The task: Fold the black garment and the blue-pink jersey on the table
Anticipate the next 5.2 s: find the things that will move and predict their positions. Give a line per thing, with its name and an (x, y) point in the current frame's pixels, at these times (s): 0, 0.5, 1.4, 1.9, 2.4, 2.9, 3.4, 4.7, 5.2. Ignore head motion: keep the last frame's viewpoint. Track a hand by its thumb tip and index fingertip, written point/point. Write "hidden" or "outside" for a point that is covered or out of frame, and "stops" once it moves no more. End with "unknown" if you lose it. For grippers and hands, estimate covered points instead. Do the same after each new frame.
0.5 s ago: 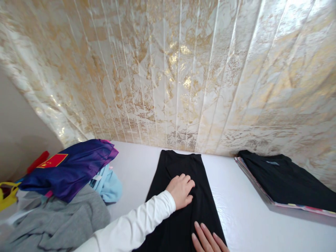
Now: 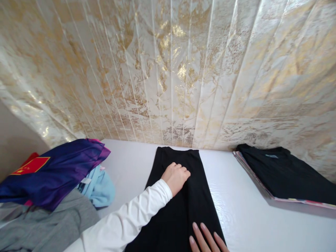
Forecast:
black long-sleeved garment: (177, 198) (177, 199) (179, 193) (178, 186) (178, 186) (179, 179) (178, 179) stops
left hand: (186, 175)/(187, 178) (180, 179)/(183, 179) (176, 191)/(176, 190) (173, 163)/(168, 155) (164, 168)/(168, 161) (196, 177)/(199, 164) (200, 184)/(199, 164) (181, 170)/(184, 159) (169, 160)/(168, 159)

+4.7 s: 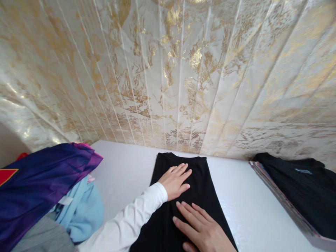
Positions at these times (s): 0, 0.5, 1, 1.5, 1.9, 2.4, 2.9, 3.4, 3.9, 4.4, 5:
black long-sleeved garment: (182, 201) (183, 199) (182, 193) (188, 194) (187, 194) (187, 191) (186, 192) (187, 195) (187, 202) (185, 213) (187, 215)
left hand: (189, 185)/(193, 171) (174, 171)/(173, 170) (197, 193)/(199, 180) (196, 183)/(199, 174) (176, 171)/(178, 165) (173, 170)/(183, 162) (223, 214)/(216, 180) (215, 195)/(215, 179) (210, 192)/(214, 177) (211, 192)/(215, 179) outside
right hand: (183, 243)/(171, 218) (182, 248)/(178, 204) (205, 161)/(197, 157) (208, 156)/(207, 158) (206, 157)/(204, 159) (208, 153)/(205, 154) (212, 155)/(206, 155) (211, 158)/(201, 154) unknown

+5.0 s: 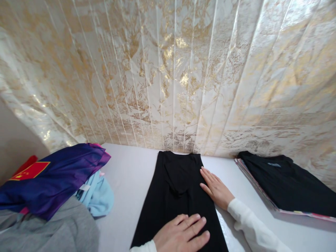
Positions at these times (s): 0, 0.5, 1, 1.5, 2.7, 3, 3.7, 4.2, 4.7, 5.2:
black long-sleeved garment: (180, 200) (176, 200) (183, 213) (184, 217) (186, 217) (185, 218) (184, 214) (184, 212) (184, 204) (183, 191)
left hand: (201, 248)/(209, 236) (196, 247)/(200, 228) (171, 239)/(174, 209) outside/(170, 238) (164, 247)/(172, 217) (163, 246)/(172, 217) (163, 251)/(167, 216) (172, 240)/(179, 211) (192, 202)/(189, 184) (171, 163)/(172, 160)
right hand: (199, 186)/(198, 172) (190, 195)/(185, 177) (187, 197)/(187, 179) (192, 235)/(188, 203) outside outside (196, 236)/(191, 205) (199, 249)/(197, 215) (199, 251)/(195, 217) (186, 177)/(187, 165)

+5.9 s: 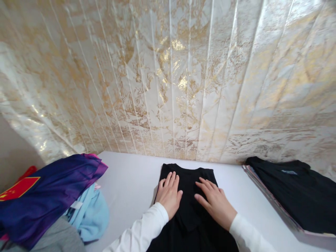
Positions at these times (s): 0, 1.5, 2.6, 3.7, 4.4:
black long-sleeved garment: (189, 209) (188, 197) stops
left hand: (181, 192)/(180, 178) (208, 185)/(209, 171) (198, 176)/(195, 173) (181, 222)/(188, 215) (193, 226)/(187, 227)
right hand: (195, 193)/(195, 182) (215, 169)/(210, 171) (210, 168)/(208, 171) (204, 169)/(207, 169) (204, 170)/(207, 169)

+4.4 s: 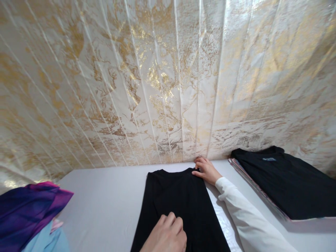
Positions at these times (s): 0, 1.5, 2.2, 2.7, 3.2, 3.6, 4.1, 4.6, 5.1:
black long-sleeved garment: (177, 210) (176, 213) (172, 205) (174, 199) (173, 201) (172, 203) (172, 206) (173, 219) (178, 236)
left hand: (184, 249)/outside (154, 212)/(165, 193) (146, 176)/(152, 171) (149, 173)/(149, 173) (158, 177)/(160, 177) (156, 172)/(157, 174) (158, 173)/(159, 175) (156, 183)/(157, 185) (146, 237)/(147, 245)
right hand: (192, 172)/(195, 171) (184, 250)/outside (171, 180)/(169, 180) (169, 184)/(168, 184) (170, 183)/(169, 185) (169, 183)/(169, 184) (169, 184)/(169, 184) (169, 184)/(167, 183) (186, 215)/(183, 216)

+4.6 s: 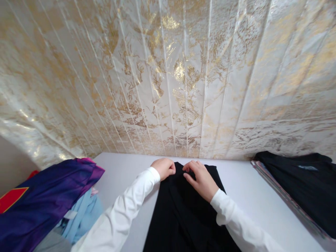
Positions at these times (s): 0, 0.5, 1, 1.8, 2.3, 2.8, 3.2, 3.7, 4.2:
black long-sleeved garment: (188, 208) (193, 223) stops
left hand: (173, 173)/(173, 175) (162, 217)/(164, 223) (164, 216)/(164, 222) outside (182, 249)/outside outside outside outside outside
right hand: (185, 175)/(184, 174) (201, 207)/(198, 207) (200, 207)/(197, 207) (201, 205)/(199, 201) (210, 191)/(208, 187) (210, 192)/(208, 188) (210, 193)/(207, 188) (214, 187)/(212, 185) (213, 188)/(212, 185)

